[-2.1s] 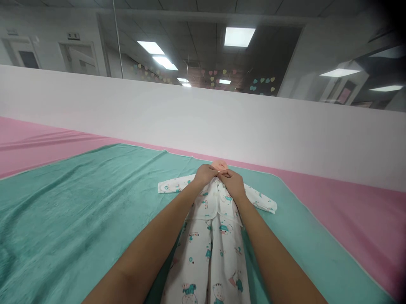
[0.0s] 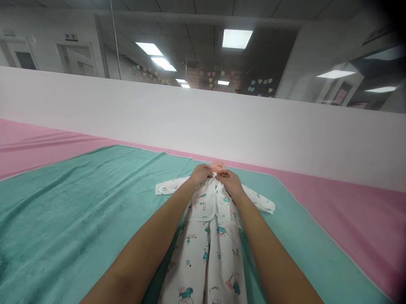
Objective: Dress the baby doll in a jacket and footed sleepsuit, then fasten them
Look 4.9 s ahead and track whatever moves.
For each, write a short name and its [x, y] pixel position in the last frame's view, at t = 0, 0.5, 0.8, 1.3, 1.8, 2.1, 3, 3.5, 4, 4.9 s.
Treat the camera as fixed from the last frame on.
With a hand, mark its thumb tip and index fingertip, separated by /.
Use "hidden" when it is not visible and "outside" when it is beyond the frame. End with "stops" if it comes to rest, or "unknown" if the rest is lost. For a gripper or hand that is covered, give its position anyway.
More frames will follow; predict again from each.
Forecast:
left hand: [213, 175]/[213, 171] [214, 178]/[215, 172] [214, 178]/[217, 174] [215, 177]/[218, 175] [216, 175]/[217, 176] [217, 173]/[218, 175] [211, 188]/[212, 187] [213, 187]/[215, 187] [214, 185]/[216, 187] [217, 185]/[218, 187]
right hand: [217, 177]/[218, 174] [218, 177]/[219, 175] [218, 176]/[220, 175] [217, 176]/[220, 175] [218, 176]/[221, 175] [218, 175]/[221, 176] [221, 186]/[224, 191] [221, 190]/[219, 190] [219, 190]/[220, 191] [222, 188]/[220, 188]

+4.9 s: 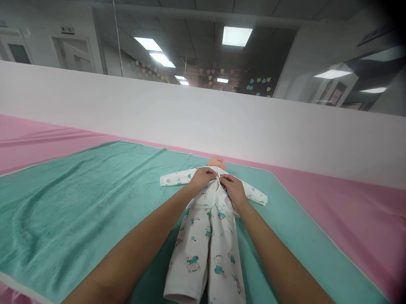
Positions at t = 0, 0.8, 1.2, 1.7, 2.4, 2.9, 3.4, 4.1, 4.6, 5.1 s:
left hand: [216, 175]/[217, 178] [217, 175]/[215, 180] [213, 178]/[214, 174] [215, 178]/[215, 175] [209, 187]/[216, 181] [217, 191]/[215, 191] [215, 188]/[214, 192] [214, 187]/[215, 188] stops
right hand: [221, 178]/[219, 179] [219, 180]/[216, 181] [218, 180]/[216, 181] [216, 187]/[218, 184] [221, 193]/[220, 192] stops

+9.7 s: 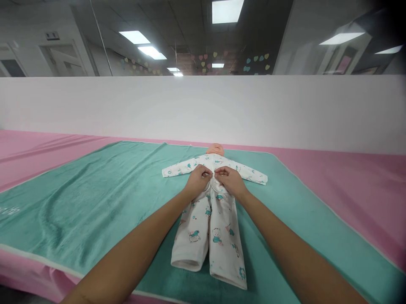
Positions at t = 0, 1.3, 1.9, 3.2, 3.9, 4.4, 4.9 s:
left hand: [210, 175]/[212, 175] [205, 175]/[211, 177] [206, 174]/[211, 179] [193, 187]/[192, 184] [187, 190]/[188, 193] [166, 176]/[167, 169] [172, 179]/[173, 169]
right hand: [216, 175]/[216, 172] [218, 175]/[216, 174] [217, 176]/[215, 175] [241, 194]/[251, 199] [236, 202]/[243, 208] [260, 176]/[265, 181] [273, 177]/[275, 176]

